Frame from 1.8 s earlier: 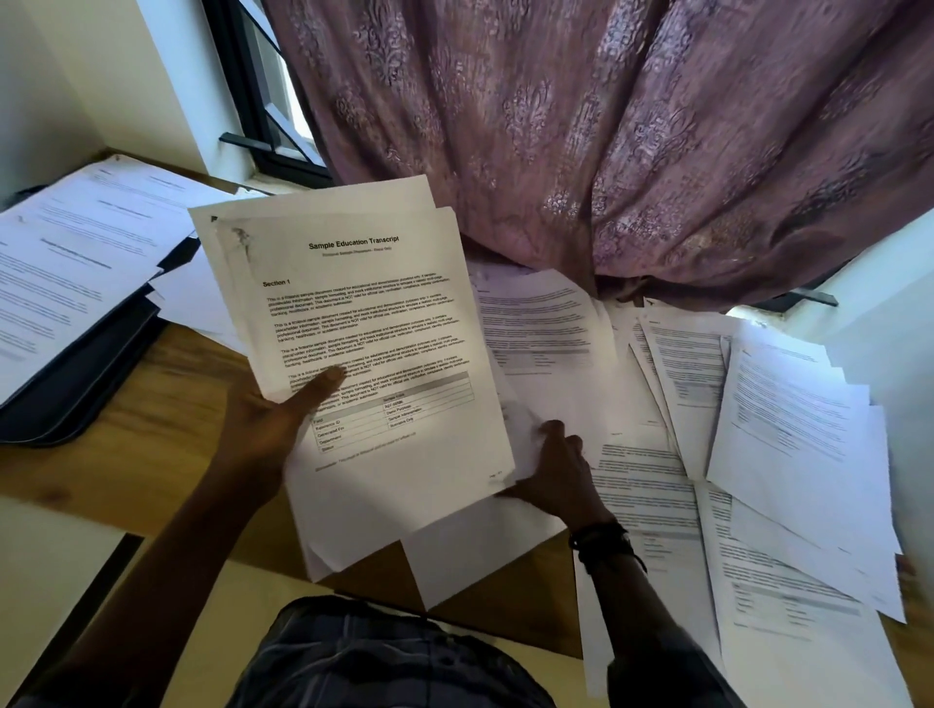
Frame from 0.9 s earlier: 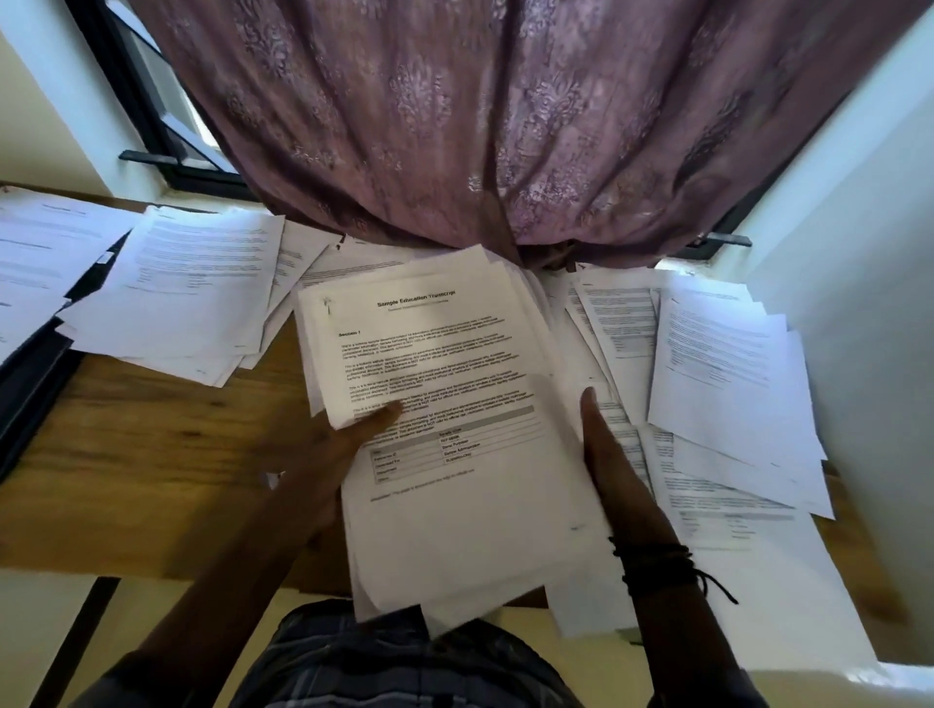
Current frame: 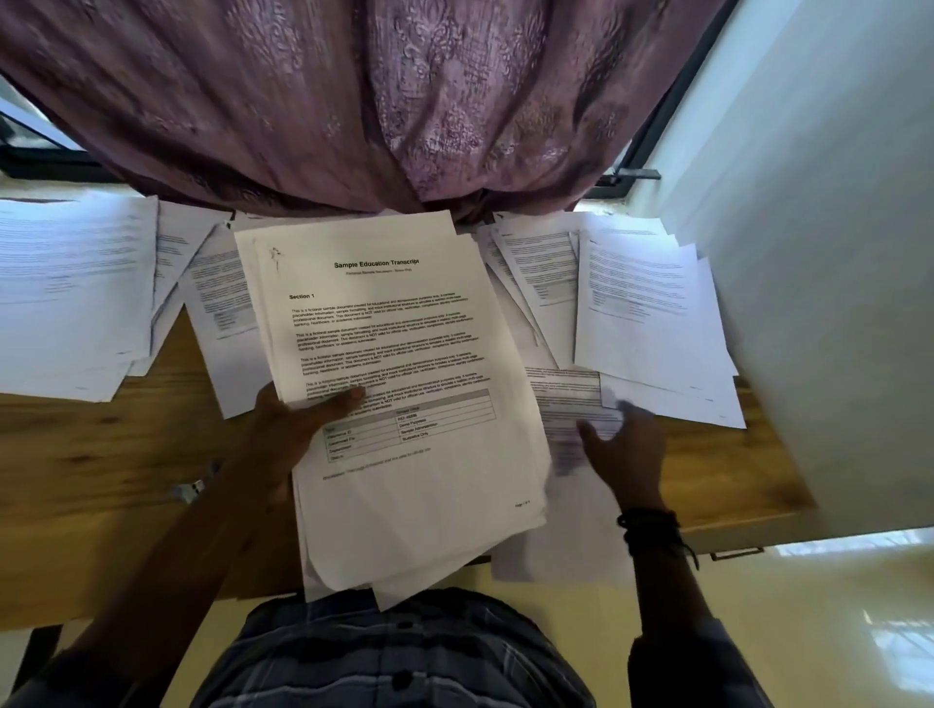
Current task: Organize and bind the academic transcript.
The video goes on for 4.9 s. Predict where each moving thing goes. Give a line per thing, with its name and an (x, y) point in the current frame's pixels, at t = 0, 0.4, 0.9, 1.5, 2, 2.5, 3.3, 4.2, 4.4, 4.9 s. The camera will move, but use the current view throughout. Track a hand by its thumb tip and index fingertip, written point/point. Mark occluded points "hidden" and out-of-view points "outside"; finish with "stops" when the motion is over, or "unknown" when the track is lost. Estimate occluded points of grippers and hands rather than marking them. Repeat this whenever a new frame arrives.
education transcript pages: (401, 401) (404, 410) (416, 432) (346, 389) (363, 357) (338, 382) (205, 306) (202, 339) (205, 349) (206, 378)
printed sheet: (569, 467) (586, 472) (589, 433) hidden hidden hidden hidden hidden hidden hidden
left hand: (360, 400)/(351, 362) (355, 403)/(350, 365) (353, 409)/(357, 375) (276, 375)/(269, 350) (288, 367)/(277, 329) (258, 343)/(258, 320) outside (42, 400)/(52, 394) (43, 397)/(61, 394) (85, 441)/(86, 434)
right hand: (569, 427)/(605, 419) (583, 440)/(601, 438) (578, 387)/(559, 368) (496, 290)/(444, 308) (430, 390)/(454, 344) (416, 361)/(433, 329) (328, 370)/(333, 330) (331, 389)/(346, 371) (328, 385)/(344, 360) (339, 367)/(330, 362)

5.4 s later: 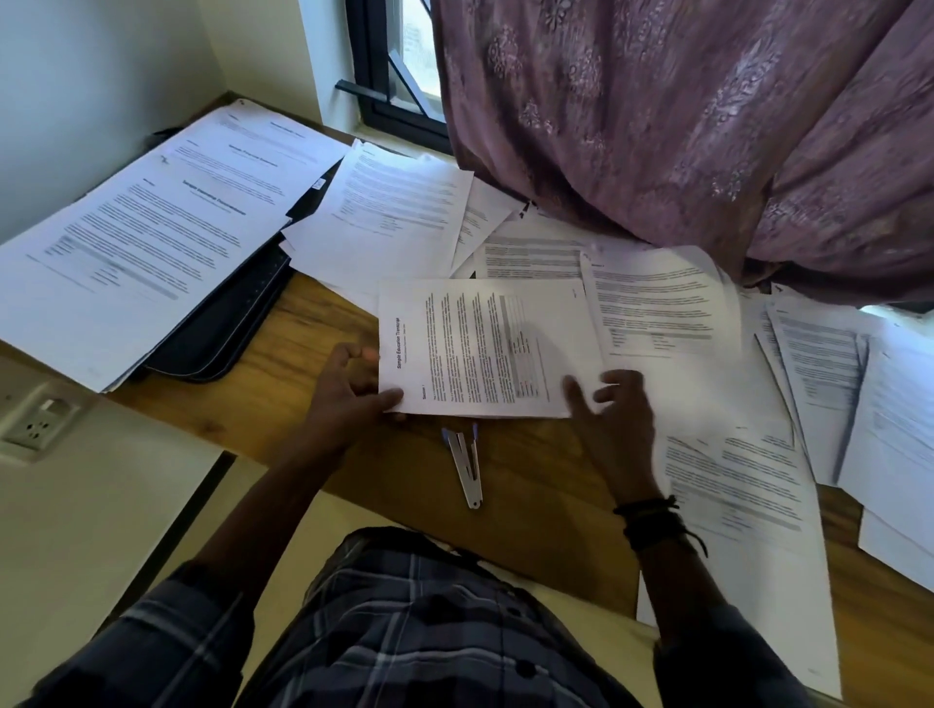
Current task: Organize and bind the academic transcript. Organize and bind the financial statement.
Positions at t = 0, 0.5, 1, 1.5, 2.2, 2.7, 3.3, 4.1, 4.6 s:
education transcript pages: (489, 347) (462, 367) (442, 376) (438, 382) (439, 383) (446, 371) (705, 433) outside (1, 174)
small metal stapler: (466, 463) (463, 474) (451, 476) (451, 468) (477, 498) (548, 463) stops
left hand: (401, 394)/(382, 366) (406, 412)/(407, 395) (422, 422)/(419, 402) (427, 427)/(424, 403) (424, 417)/(416, 402) (389, 331)/(352, 294) (407, 138)/(431, 135) (150, 130)/(166, 133) (149, 234)/(149, 218)
right hand: (545, 393)/(583, 385) (448, 475)/(448, 465) (445, 422)/(415, 462) (450, 422)/(424, 420) (459, 454)/(463, 475) (570, 425)/(597, 410) (524, 343)/(527, 293) (410, 302)/(429, 251) (308, 278)/(315, 269)

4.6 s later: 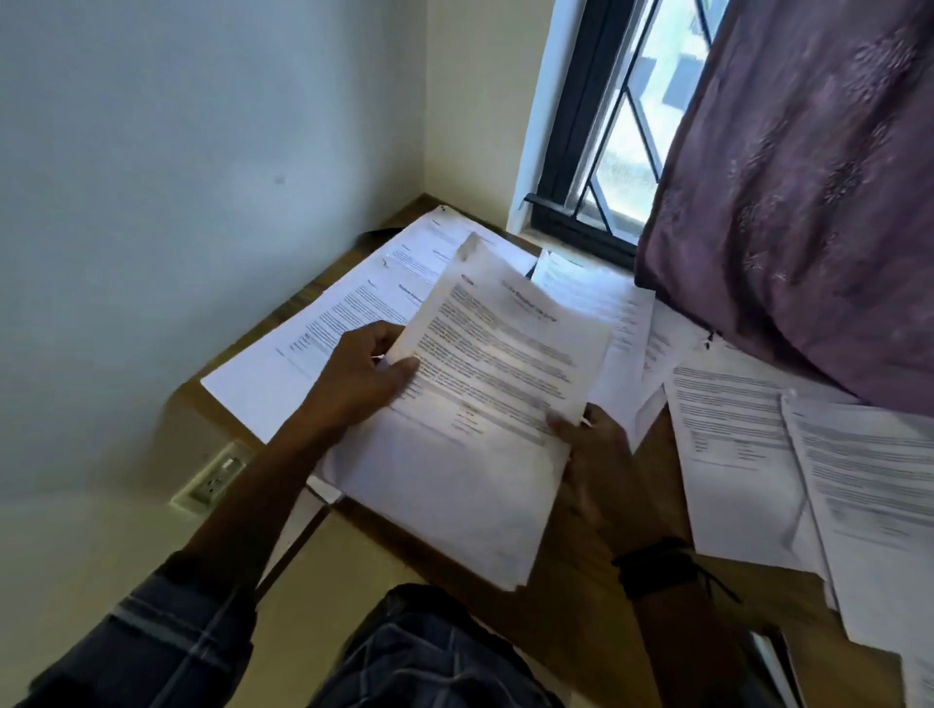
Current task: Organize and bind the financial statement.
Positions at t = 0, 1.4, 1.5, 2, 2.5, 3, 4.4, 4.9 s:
education transcript pages: (467, 401) (370, 381) (369, 381) (355, 397) (339, 406) stops
financial statement pages: (438, 248) (452, 276) (452, 270) (441, 175) (515, 216) (477, 390) (586, 426) (669, 496)
printed sheet: (606, 321) (606, 321) (606, 321) (606, 321) (606, 321) (606, 321) (699, 325) hidden
left hand: (409, 358)/(407, 340) (414, 242)/(411, 233) (415, 232)/(411, 230) (407, 77)/(396, 83) (481, 82)/(433, 49) (440, 350)/(430, 333) (516, 375)/(516, 357) (613, 427)/(606, 415)
right hand: (538, 413)/(538, 400) (403, 409)/(419, 372) (405, 408)/(419, 373) (419, 409)/(448, 357) (563, 312)/(597, 282) (586, 366)/(585, 377) (691, 435)/(696, 404) (839, 499)/(744, 500)

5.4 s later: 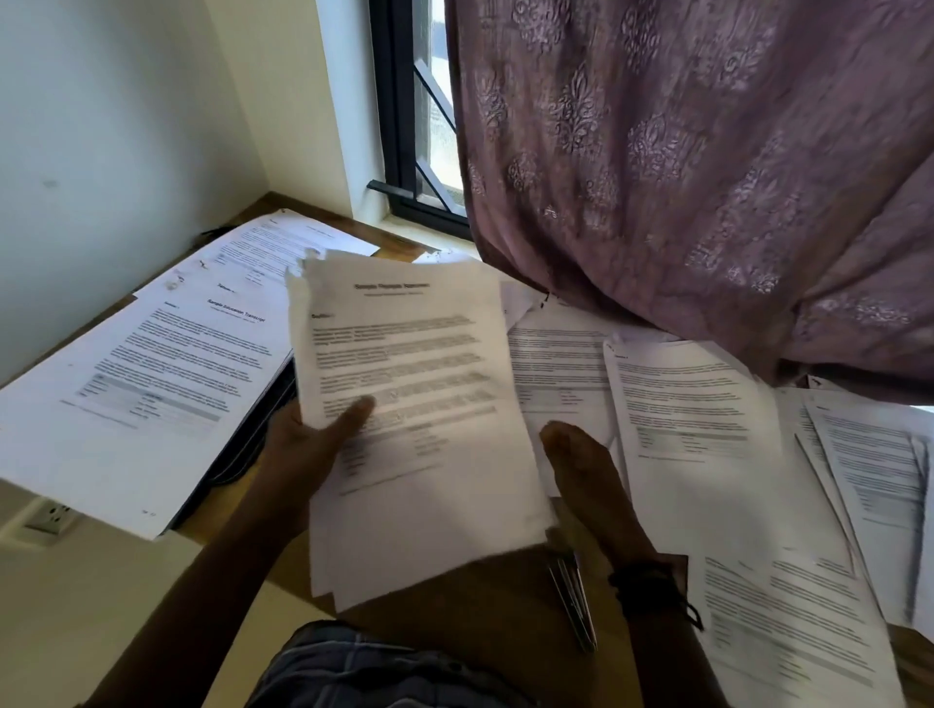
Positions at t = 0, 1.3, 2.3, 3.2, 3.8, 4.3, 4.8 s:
financial statement pages: (416, 416) (404, 430) (570, 505) (529, 386) (506, 425) (521, 456) (553, 457)
printed sheet: (698, 438) (698, 438) (698, 438) (698, 438) (634, 462) (653, 425) (712, 388)
left hand: (363, 403)/(360, 385) (355, 411)/(352, 397) (511, 485)/(511, 460) (483, 406)/(483, 393) (468, 447)/(467, 418) (475, 471)/(468, 442) (502, 461)/(498, 434)
right hand: (532, 434)/(532, 428) (589, 454)/(597, 410) (726, 531)/(686, 508) (624, 453)/(626, 432) (657, 485)/(699, 460) (684, 464)/(693, 444) (763, 474)/(781, 437)

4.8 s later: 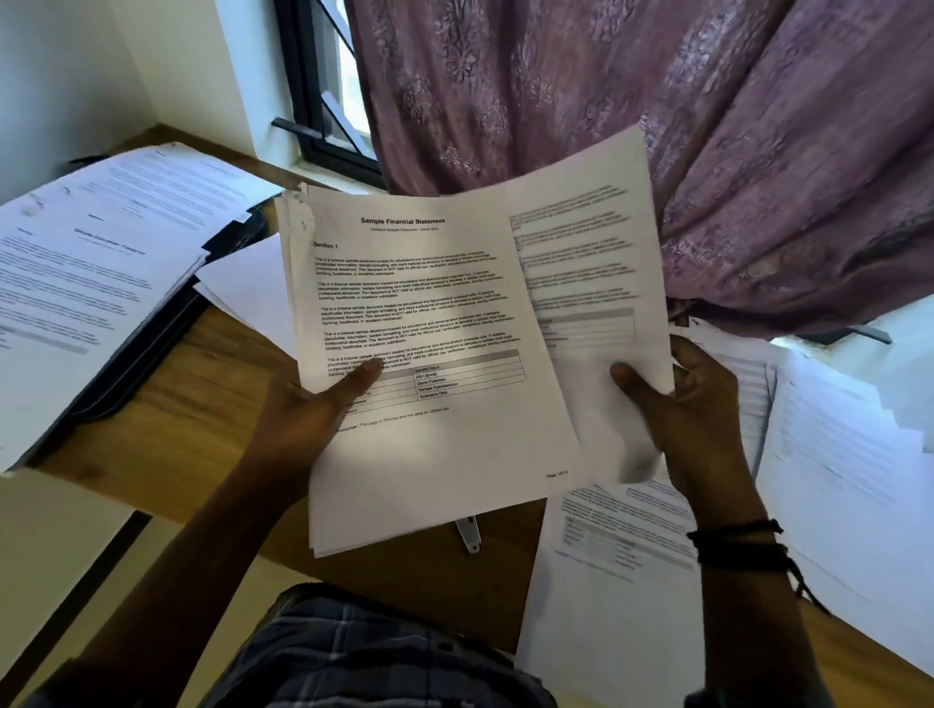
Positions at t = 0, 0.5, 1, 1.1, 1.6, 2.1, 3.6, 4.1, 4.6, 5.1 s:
financial statement pages: (430, 365) (574, 391) (726, 438) (733, 440) (670, 454) (680, 473) (655, 482) (591, 482) (570, 479) (600, 487)
printed sheet: (854, 474) (854, 474) (854, 474) (854, 474) (817, 469) (714, 453) (693, 431) hidden hidden hidden
left hand: (378, 367)/(378, 345) (515, 403)/(522, 377) (643, 460)/(637, 423) (646, 470)/(654, 439) (629, 459)/(623, 430) (641, 477)/(631, 446) (625, 484)/(597, 447) (571, 468)/(564, 437) (560, 474)/(547, 440) (601, 485)/(570, 447)
right hand: (613, 372)/(627, 338) (687, 439)/(655, 423) (743, 530)/(782, 494) (733, 541)/(771, 501) (802, 530)/(828, 513) (795, 526)/(835, 509) (750, 547)/(729, 501) (715, 493)/(741, 464) (703, 504)/(739, 487) (683, 549)/(725, 538)

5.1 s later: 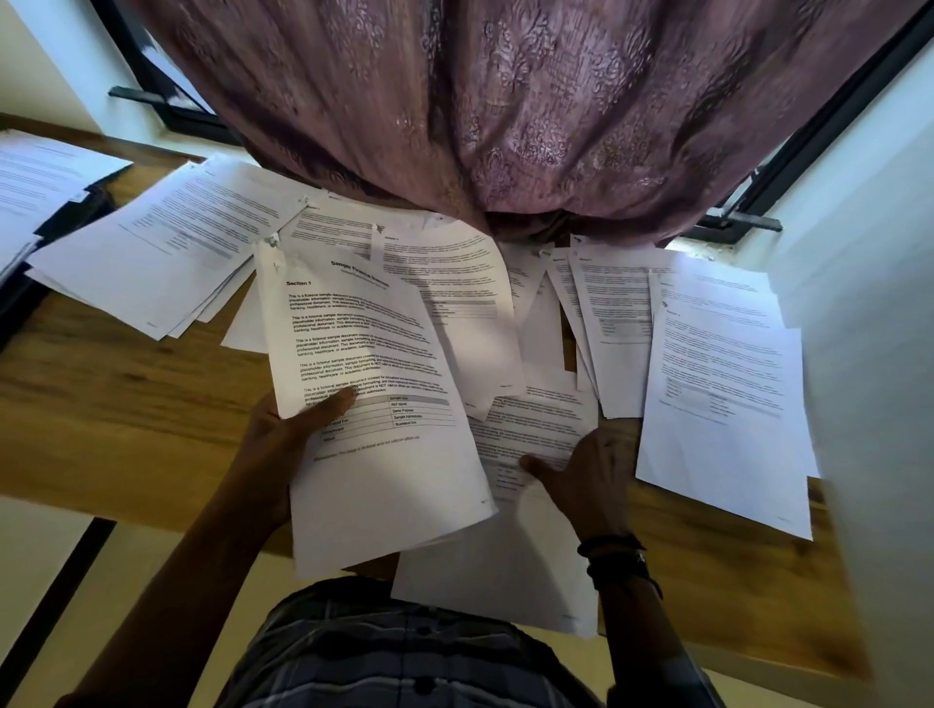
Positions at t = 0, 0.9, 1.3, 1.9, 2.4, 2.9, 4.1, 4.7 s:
financial statement pages: (372, 401) (376, 398) (379, 391) (385, 395) (381, 390) (402, 372) (526, 323) (500, 332)
printed sheet: (616, 324) (609, 311) (548, 354) (569, 358) (541, 366) (560, 369) hidden hidden
left hand: (355, 397)/(351, 369) (353, 398)/(349, 363) (354, 399)/(355, 358) (359, 397)/(357, 358) (359, 398)/(357, 360) (375, 369)/(380, 339) (455, 322)/(453, 272) (434, 337)/(426, 298)
right hand: (527, 456)/(576, 441) (605, 377)/(614, 378) (540, 395)/(553, 377) (558, 390)/(600, 361) (539, 388)/(614, 362) (558, 392)/(616, 378) (598, 344)/(601, 312) (588, 317)/(567, 315)

